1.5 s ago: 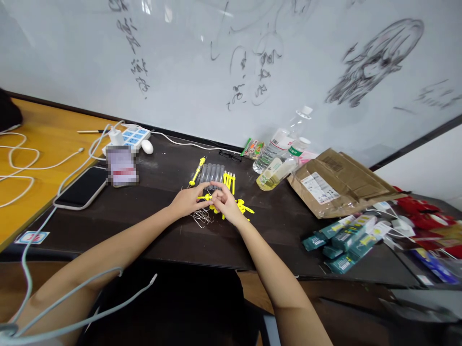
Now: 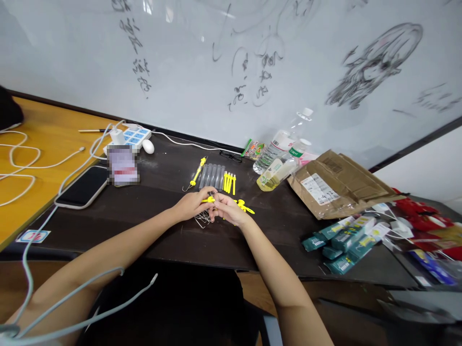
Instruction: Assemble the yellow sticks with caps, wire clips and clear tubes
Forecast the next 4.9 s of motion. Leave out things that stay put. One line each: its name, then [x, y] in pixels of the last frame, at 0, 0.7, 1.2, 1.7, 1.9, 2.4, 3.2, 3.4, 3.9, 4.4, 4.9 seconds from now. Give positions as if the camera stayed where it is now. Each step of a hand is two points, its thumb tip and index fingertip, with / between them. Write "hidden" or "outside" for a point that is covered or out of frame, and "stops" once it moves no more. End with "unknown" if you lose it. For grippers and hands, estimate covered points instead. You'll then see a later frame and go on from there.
yellow plastic stick: [209, 200] [207, 196] [207, 195] [207, 195] [204, 192] [197, 181] [201, 186] [202, 187] [206, 190] [204, 197] [204, 197]
left hand: [258, 198]/[260, 186] [256, 194]/[259, 187] [256, 192]/[259, 186] [256, 193]/[260, 185] [256, 190]/[259, 186] [242, 177]/[245, 174] [243, 183]/[248, 179] [243, 184]/[249, 181] [248, 187]/[252, 184] [251, 194]/[254, 185] [253, 194]/[256, 185]
right hand: [259, 197]/[262, 200] [259, 196]/[261, 199] [259, 194]/[260, 196] [257, 192]/[258, 198] [257, 194]/[259, 202] [249, 201]/[257, 206] [257, 194]/[251, 191] [257, 195]/[252, 193] [262, 192]/[255, 191] [255, 195]/[251, 186] [256, 195]/[254, 190]

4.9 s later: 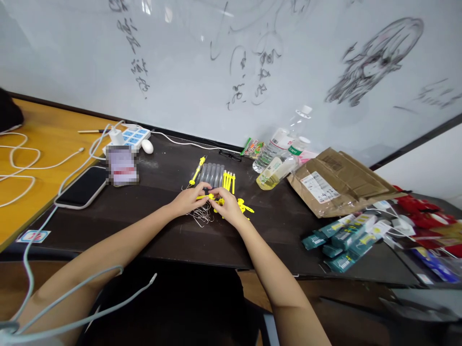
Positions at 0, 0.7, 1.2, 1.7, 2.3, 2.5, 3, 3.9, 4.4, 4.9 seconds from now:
yellow plastic stick: [203, 197] [202, 185] [202, 184] [206, 185] [213, 185] [236, 175] [239, 183] stops
assembled clear tube with yellow stick, caps and hook: [198, 171] [198, 171] [198, 171] [198, 171] [198, 171] [198, 171] [193, 172] [193, 172] [193, 166] [218, 183]
yellow plastic cap: [212, 196] [226, 189] [221, 199] hidden hidden hidden hidden hidden hidden hidden
left hand: [252, 193]/[255, 184] [248, 182]/[249, 180] [243, 182]/[247, 179] [248, 183]/[253, 179] [247, 183]/[251, 171] [245, 185]/[248, 169] [239, 182]/[242, 172] [234, 176]/[235, 174] [227, 168]/[225, 166] [242, 176]/[240, 175]
right hand: [255, 194]/[253, 190] [269, 185]/[265, 184] [265, 195]/[264, 194] [264, 187]/[264, 191] [268, 184]/[271, 189] [287, 176]/[288, 182] [286, 183]/[287, 185] [278, 180]/[275, 180] [275, 180]/[272, 181] [284, 172]/[278, 172]

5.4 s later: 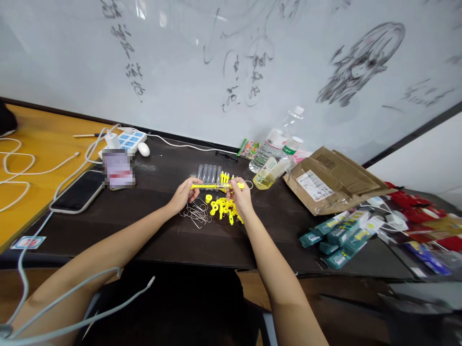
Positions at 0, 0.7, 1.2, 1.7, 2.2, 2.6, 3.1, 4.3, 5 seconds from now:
assembled clear tube with yellow stick, caps and hook: [217, 186] [213, 187] [213, 188] [208, 186] [207, 183] [206, 186] [202, 185] [200, 194] [200, 195]
left hand: [238, 173]/[246, 177] [231, 168]/[241, 168] [241, 178]/[241, 174] [234, 171]/[234, 174] [228, 172]/[229, 173] [230, 173]/[231, 174] [227, 170]/[230, 173] [250, 191]/[256, 184] [250, 192]/[257, 183]
right hand: [276, 174]/[277, 177] [269, 178]/[271, 181] [268, 182]/[271, 184] [269, 180]/[269, 175] [270, 182]/[270, 173] [271, 178]/[274, 173] [262, 183]/[264, 181] [262, 183]/[266, 190] [262, 185]/[263, 182]

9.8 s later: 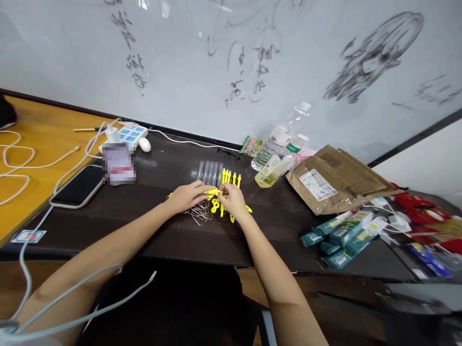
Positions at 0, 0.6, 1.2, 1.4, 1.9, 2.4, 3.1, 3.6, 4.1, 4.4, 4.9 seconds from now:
right hand: [265, 188]/[263, 188] [266, 189]/[261, 186] [257, 188]/[259, 179] [257, 189]/[258, 179] [257, 194]/[254, 185] [254, 192]/[253, 186] [255, 188]/[259, 186] [254, 188]/[261, 190] [254, 186]/[255, 190] stops

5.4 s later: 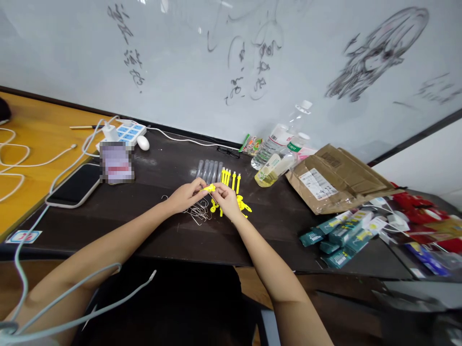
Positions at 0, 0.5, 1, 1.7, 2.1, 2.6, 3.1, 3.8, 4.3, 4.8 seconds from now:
left hand: [252, 186]/[250, 184] [252, 188]/[248, 190] [253, 196]/[242, 197] [255, 200]/[246, 197] [254, 201]/[247, 197] [254, 193]/[251, 187] [254, 199]/[248, 193] [258, 205]/[252, 199] [256, 196]/[251, 186] [254, 193]/[256, 186]

